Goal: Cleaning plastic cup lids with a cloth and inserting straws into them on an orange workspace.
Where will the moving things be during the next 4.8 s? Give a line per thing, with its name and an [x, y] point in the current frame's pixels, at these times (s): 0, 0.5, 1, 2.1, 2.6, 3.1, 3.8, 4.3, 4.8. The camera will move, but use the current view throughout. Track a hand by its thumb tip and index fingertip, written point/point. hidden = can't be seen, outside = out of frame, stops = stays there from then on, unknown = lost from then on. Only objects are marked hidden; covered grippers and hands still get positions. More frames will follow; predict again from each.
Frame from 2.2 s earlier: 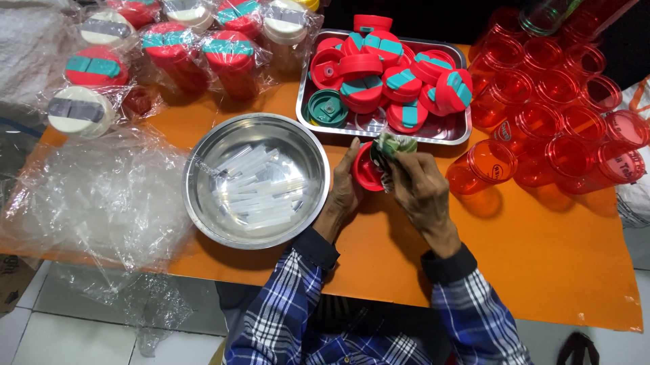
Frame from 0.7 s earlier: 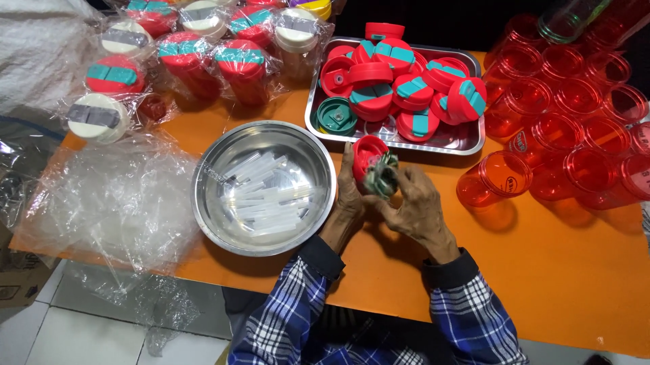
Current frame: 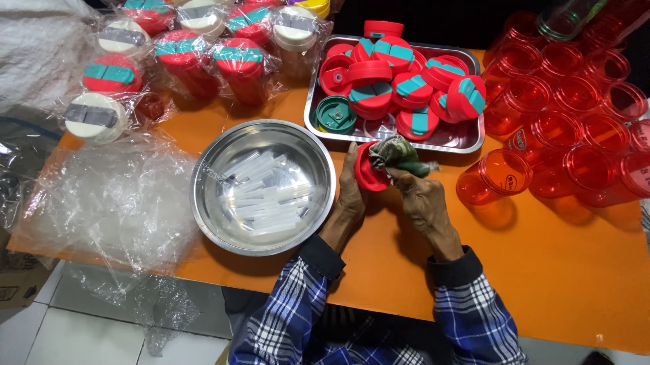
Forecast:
red cup lid with teal flaps: [371, 167] [373, 167] [382, 176] [372, 162] [382, 178] [369, 167] [379, 168] [380, 169] [385, 167]
green and white cloth: [398, 156] [396, 152] [376, 161] [383, 174] [382, 170] [388, 151] [381, 164] [399, 151] [410, 151]
left hand: [345, 146]/[371, 144] [347, 144]/[374, 144] [365, 150]/[391, 155] [346, 139]/[368, 148] [368, 146]/[389, 157] [348, 144]/[372, 147] [357, 144]/[386, 145] [367, 150]/[391, 150] [388, 153]/[393, 144]
right hand: [402, 174]/[386, 181] [394, 171]/[395, 166] [387, 181]/[381, 172] [378, 183]/[386, 187] [392, 174]/[391, 164] [404, 169]/[401, 167] [375, 174]/[382, 168] [385, 163]/[385, 164] [393, 162]/[395, 166]

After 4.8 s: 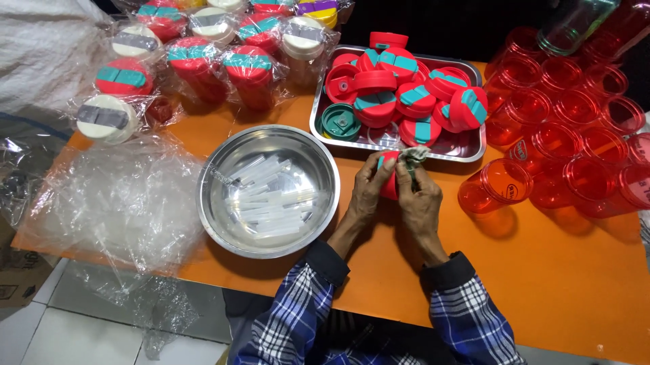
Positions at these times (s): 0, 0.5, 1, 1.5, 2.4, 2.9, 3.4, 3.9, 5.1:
red cup lid with teal flaps: [389, 173] [381, 169] [386, 168] [384, 163] [386, 166] [385, 173] [388, 180] [389, 189] [394, 185]
green and white cloth: [413, 158] [440, 146] [408, 147] [392, 162] [409, 153] [411, 173] [410, 164] [396, 159] [407, 153]
left hand: [392, 160]/[396, 151] [370, 152]/[384, 156] [386, 162]/[387, 151] [383, 164]/[380, 146] [367, 152]/[379, 147] [362, 150]/[388, 148] [362, 152]/[395, 161] [374, 160]/[392, 186] [376, 155]/[406, 174]
right hand: [396, 169]/[398, 173] [434, 159]/[437, 151] [413, 167]/[413, 154] [398, 177]/[399, 167] [413, 173]/[412, 161] [419, 169]/[415, 161] [418, 167]/[414, 158] [407, 171]/[405, 166] [411, 174]/[407, 161]

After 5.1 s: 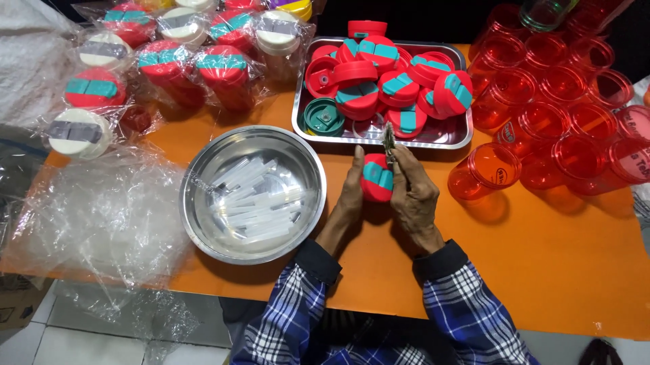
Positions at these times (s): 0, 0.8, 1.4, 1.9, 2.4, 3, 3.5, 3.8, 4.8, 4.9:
red cup lid with teal flaps: [378, 177] [379, 185] [375, 184] [362, 172] [356, 160] [374, 193] [354, 167] [375, 181] [390, 183] [391, 185]
green and white cloth: [389, 143] [381, 151] [378, 149] [372, 154] [341, 175] [374, 164] [357, 169] [389, 154] [516, 216] [522, 220]
left hand: [358, 148]/[389, 165] [370, 156]/[386, 158] [369, 156]/[381, 170] [347, 146]/[372, 157] [337, 150]/[369, 158] [372, 166]/[393, 168] [331, 154]/[357, 150] [362, 155]/[387, 168] [413, 191]/[393, 164] [415, 195]/[394, 166]
right hand: [394, 164]/[390, 152] [389, 173]/[384, 156] [389, 174]/[383, 157] [383, 174]/[377, 158] [353, 193]/[348, 176] [382, 181]/[380, 163] [366, 188]/[359, 170] [393, 176]/[391, 154] [512, 240]/[518, 227] [520, 238]/[523, 225]

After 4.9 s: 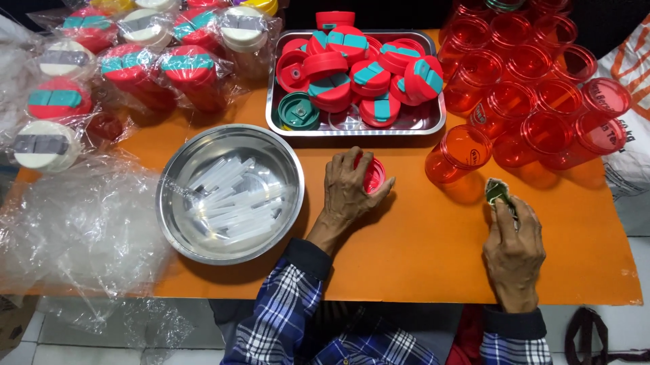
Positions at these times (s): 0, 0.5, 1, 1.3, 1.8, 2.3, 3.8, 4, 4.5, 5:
red cup lid with teal flaps: [370, 173] [367, 173] [367, 173] [367, 173] [367, 173] [367, 173] [367, 173] [367, 173] [356, 162] [352, 165]
clear plastic straw: hidden hidden hidden hidden hidden hidden hidden [317, 129] [367, 134] [361, 141]
left hand: [392, 181]/[369, 154] [398, 193]/[368, 154] [405, 203]/[380, 158] [403, 209]/[382, 163] [372, 178]/[360, 151] [366, 166]/[351, 147] [348, 194]/[324, 157] [358, 196]/[324, 160] [366, 182]/[347, 135] [358, 166]/[352, 143]
right hand: [495, 214]/[497, 202] [475, 219]/[486, 206] [406, 218]/[421, 195] [401, 213]/[399, 203] [366, 265]/[362, 262] [375, 225]/[368, 215] [264, 166]/[254, 149] [319, 144]/[312, 131] [357, 149]/[353, 141] [349, 152]/[351, 144]

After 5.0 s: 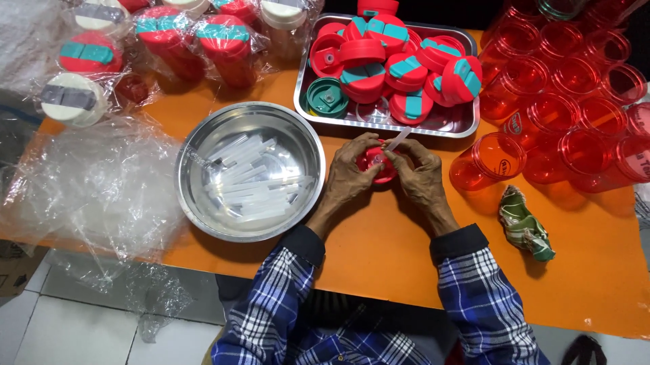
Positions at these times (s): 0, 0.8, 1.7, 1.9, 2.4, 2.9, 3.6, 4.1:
clear plastic straw: [395, 142] [388, 144] [385, 146] [383, 149] [385, 147] [386, 149] [384, 147] [382, 151]
right hand: [381, 152]/[383, 143] [380, 152]/[379, 142] [379, 155]/[378, 146] [379, 154]/[381, 150] [378, 153]/[383, 151] [377, 154]/[383, 152] [375, 155]/[386, 145] [406, 153]/[395, 137]

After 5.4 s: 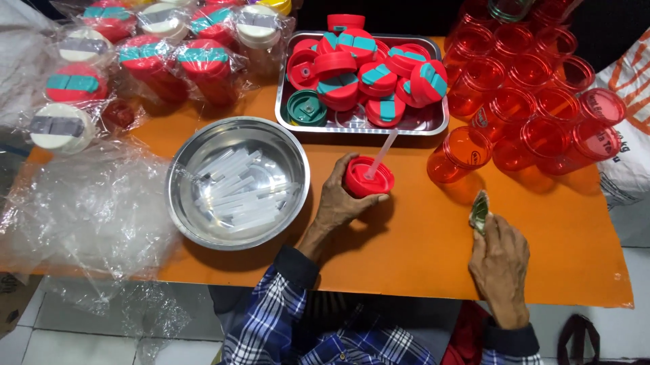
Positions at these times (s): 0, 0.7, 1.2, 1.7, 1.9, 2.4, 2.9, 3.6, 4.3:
red cup lid with teal flaps: [369, 177] [340, 194] [339, 208] [342, 212] [340, 211] [346, 215] [346, 218] stops
green and white cloth: [479, 213] [436, 206] [356, 156] [336, 188] [374, 155] [366, 172] [347, 212] [370, 211] [406, 188]
clear plastic straw: [382, 154] [346, 156] [358, 181] [373, 175] [359, 191] [366, 186] [369, 179] [377, 211] [373, 210]
left hand: [384, 198]/[357, 155] [345, 203]/[328, 168] [373, 227]/[316, 183] [375, 233]/[320, 184] [365, 233]/[321, 183] [307, 194]/[355, 201] [316, 189]/[362, 205] [331, 187]/[361, 204] [334, 185]/[361, 209]
right hand: [480, 239]/[488, 217] [433, 214]/[442, 211] [375, 183]/[357, 173] [365, 205]/[347, 189] [384, 184]/[374, 174] [383, 193]/[366, 188] [367, 210]/[355, 209] [382, 211]/[370, 201] [416, 194]/[410, 185]

